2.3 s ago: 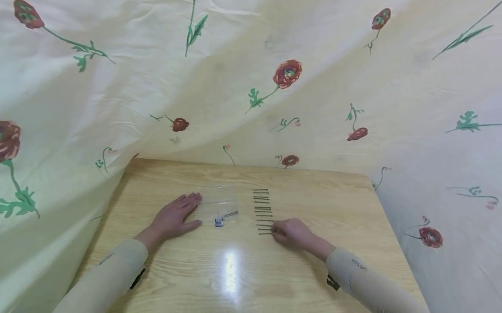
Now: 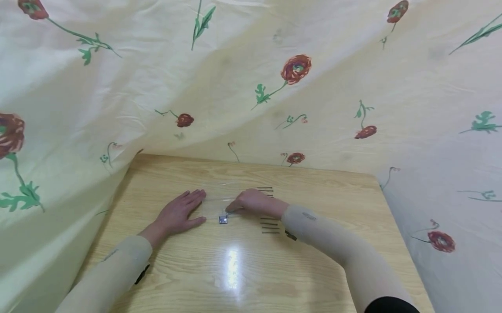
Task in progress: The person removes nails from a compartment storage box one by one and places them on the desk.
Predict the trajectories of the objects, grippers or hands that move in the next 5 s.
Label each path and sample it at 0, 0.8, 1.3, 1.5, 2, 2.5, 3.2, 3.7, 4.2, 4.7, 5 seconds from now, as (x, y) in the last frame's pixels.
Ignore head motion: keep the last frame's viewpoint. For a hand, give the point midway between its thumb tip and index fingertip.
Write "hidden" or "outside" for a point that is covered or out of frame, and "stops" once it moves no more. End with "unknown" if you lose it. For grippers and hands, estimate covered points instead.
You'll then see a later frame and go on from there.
dark metal nail: hidden hidden hidden hidden (233, 210) (232, 206) (260, 204) (271, 220) (270, 230) stops
right hand: (238, 213) (238, 213) (239, 213) (238, 213) (240, 213) (238, 207) (267, 206) (281, 221) (280, 233) stops

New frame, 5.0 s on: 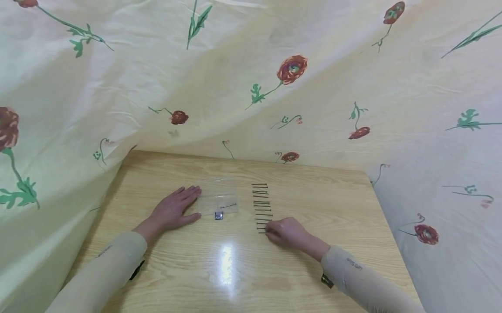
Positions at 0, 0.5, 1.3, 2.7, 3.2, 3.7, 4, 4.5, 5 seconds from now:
dark metal nail: (228, 206) (228, 206) (228, 206) (228, 206) (230, 211) (232, 215) (231, 213) (230, 205) (265, 217)
right hand: (274, 234) (271, 229) (241, 204) (236, 209) (238, 208) (239, 211) (238, 210) (240, 204) (273, 219)

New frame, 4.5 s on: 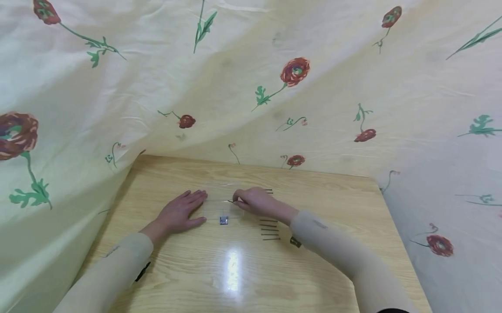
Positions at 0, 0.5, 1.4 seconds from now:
dark metal nail: (233, 203) (267, 216) hidden
right hand: (243, 204) (276, 220) unknown

